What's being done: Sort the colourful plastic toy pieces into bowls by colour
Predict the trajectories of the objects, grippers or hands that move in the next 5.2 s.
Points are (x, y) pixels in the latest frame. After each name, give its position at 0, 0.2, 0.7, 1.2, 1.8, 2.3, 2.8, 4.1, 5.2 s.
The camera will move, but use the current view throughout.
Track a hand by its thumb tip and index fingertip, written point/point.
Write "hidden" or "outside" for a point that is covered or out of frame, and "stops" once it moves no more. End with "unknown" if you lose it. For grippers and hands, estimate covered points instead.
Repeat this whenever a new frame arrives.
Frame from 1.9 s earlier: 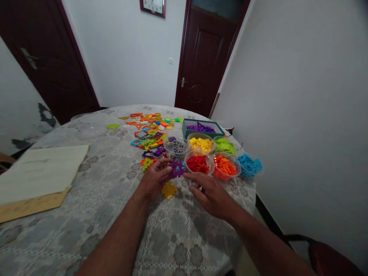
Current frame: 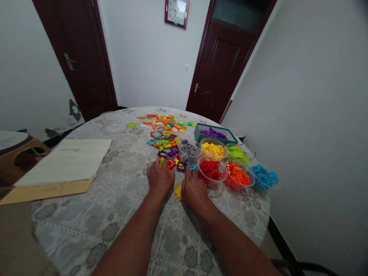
blue lattice toy piece: (193, 167) (193, 166) (192, 168) (259, 163) hidden hidden hidden hidden hidden
yellow square toy piece: (178, 191) (178, 191) (178, 191) (178, 191) (178, 191) hidden hidden (168, 187) (157, 176)
orange frame toy piece: hidden hidden hidden hidden hidden hidden hidden (167, 165) (149, 156)
red square toy piece: hidden hidden hidden hidden hidden hidden hidden (167, 167) (149, 159)
dark purple frame piece: (181, 166) (181, 166) (181, 166) (181, 166) (181, 166) (181, 166) hidden (167, 178) (149, 165)
left hand: (171, 170)/(168, 162) (171, 169)/(168, 162) (171, 167)/(167, 161) (171, 168)/(167, 161) (171, 168)/(165, 161) (170, 170)/(165, 167) (165, 167)/(163, 163) (165, 158)/(168, 159) (146, 157)/(149, 157)
right hand: (188, 180)/(188, 168) (189, 179)/(189, 166) (188, 185)/(186, 176) (262, 165)/(259, 161) (242, 182)/(237, 177) (175, 191)/(168, 178) (177, 174)/(176, 166) (172, 159)/(167, 158) (164, 144)/(159, 139)

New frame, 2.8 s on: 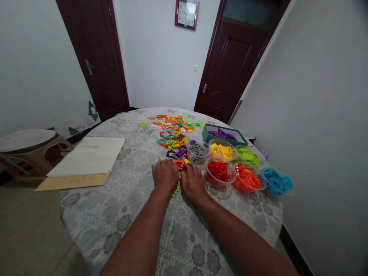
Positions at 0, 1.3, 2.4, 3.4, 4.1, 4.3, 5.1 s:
yellow square toy piece: hidden (176, 184) (166, 173) (165, 172) (164, 172) (163, 171) (173, 176)
green square frame piece: (176, 189) (176, 189) (176, 189) (176, 189) (172, 184) (173, 186) (243, 155)
orange frame toy piece: hidden (176, 164) (159, 154) (161, 153) (159, 154) (159, 154) (171, 157)
red square toy piece: hidden (176, 166) (159, 157) (160, 155) (158, 156) (158, 156) (169, 159)
dark purple frame piece: hidden (176, 176) (159, 163) (158, 161) (156, 161) (156, 161) (166, 164)
left hand: (174, 166)/(172, 162) (174, 156)/(177, 158) (157, 155)/(159, 155) (157, 153)/(158, 152) (153, 153)/(155, 153) (156, 153)/(157, 152) (166, 155)/(168, 155)
right hand: (185, 173)/(184, 165) (181, 158)/(176, 157) (173, 144)/(169, 139) (161, 197)/(166, 183) (178, 191)/(175, 190) (179, 195)/(177, 193) (238, 154)/(232, 151)

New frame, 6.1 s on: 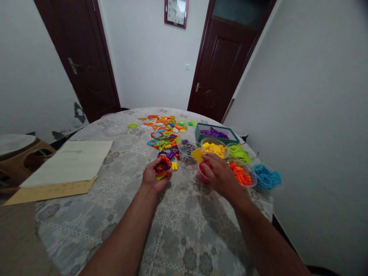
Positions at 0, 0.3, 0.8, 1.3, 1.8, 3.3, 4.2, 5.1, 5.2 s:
yellow square toy piece: (198, 155) (217, 142) hidden hidden hidden hidden hidden hidden hidden
orange frame toy piece: (166, 159) (171, 162) (178, 165) (183, 168) (188, 168) (231, 166) hidden hidden hidden
red square toy piece: (164, 162) (170, 165) (176, 167) (180, 171) stops
dark purple frame piece: (162, 168) (167, 172) (171, 176) (175, 181) stops
orange toy piece: (162, 172) (166, 170) hidden hidden hidden hidden (173, 177) hidden hidden
green triangle toy piece: (160, 177) (164, 180) (167, 183) (170, 187) stops
left hand: (163, 161)/(163, 159) (170, 164)/(169, 161) (177, 168)/(177, 163) (182, 172)/(185, 166) (181, 172)/(185, 165) (181, 169)/(181, 164) stops
right hand: (204, 165)/(200, 158) (221, 148)/(219, 141) (197, 169)/(191, 164) (187, 174)/(184, 166) (194, 169)/(192, 167) (234, 164)/(231, 162) (238, 164)/(228, 155) (257, 170)/(254, 164) (253, 169)/(250, 167)

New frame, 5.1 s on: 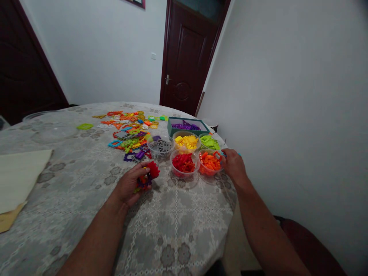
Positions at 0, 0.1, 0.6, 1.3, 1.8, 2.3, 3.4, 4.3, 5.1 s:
red square toy piece: (152, 170) (152, 171) (155, 171) (179, 160) stops
dark purple frame piece: (144, 181) (144, 181) (147, 182) (149, 181) (145, 179) (144, 180) (187, 124) hidden hidden
orange toy piece: hidden hidden hidden hidden (142, 180) (141, 184) (141, 173) (184, 156) (208, 154)
orange lattice toy piece: hidden hidden hidden hidden hidden hidden (143, 177) (145, 172) (151, 169)
green triangle toy piece: (139, 189) (139, 190) (141, 191) (142, 190) (140, 190) (140, 191) (143, 171) (155, 170) (155, 177)
left hand: (152, 170)/(152, 164) (152, 170)/(152, 164) (152, 171)/(153, 166) (153, 170)/(153, 167) (146, 161)/(148, 169) (142, 159)/(150, 168) (141, 178)/(142, 164) (151, 169)/(148, 164) (156, 169)/(152, 164)
right hand: (224, 156)/(222, 152) (221, 156)/(219, 154) (210, 157)/(205, 155) (183, 160)/(178, 154) (187, 154)/(184, 151) (151, 187)/(142, 178) (187, 123)/(186, 116) (189, 161)/(187, 148) (213, 151)/(208, 150)

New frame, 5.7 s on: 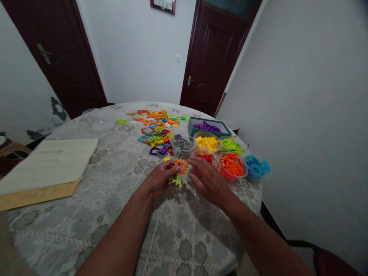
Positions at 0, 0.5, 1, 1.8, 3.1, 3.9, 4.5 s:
orange lattice toy piece: (181, 166) (227, 158) hidden hidden hidden hidden hidden
green triangle toy piece: (176, 181) (177, 175) (182, 173) (212, 149) hidden hidden hidden
left hand: (183, 168)/(182, 165) (181, 170)/(180, 163) (181, 171)/(181, 164) (174, 163)/(171, 164) (152, 158)/(151, 157) (164, 128)/(158, 122) (161, 132)/(155, 128)
right hand: (190, 175)/(185, 163) (227, 161)/(226, 153) (216, 170)/(211, 163) (219, 153)/(215, 151) (160, 195)/(158, 192) (165, 196)/(159, 193) (163, 196)/(159, 195)

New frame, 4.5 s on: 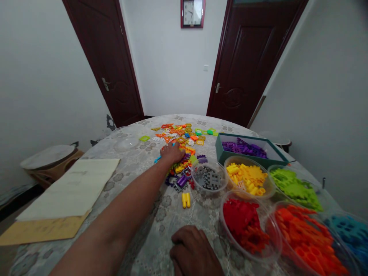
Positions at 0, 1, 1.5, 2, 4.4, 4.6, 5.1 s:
bunch of mixed-colour toy pieces: (177, 166) (164, 197) (165, 204) (165, 204) (158, 242) (157, 245) (149, 241)
left hand: (184, 150)/(178, 145) (184, 178)/(175, 168) (189, 158)/(191, 151) (200, 166)/(203, 160) (190, 209)/(191, 203) (187, 211)/(192, 205) outside/(179, 239)
right hand: (178, 257)/(172, 258) (181, 262)/(171, 259) (179, 260)/(171, 258) (179, 258)/(173, 256) (191, 239)/(184, 238) (192, 239)/(185, 238) (194, 244)/(187, 239)

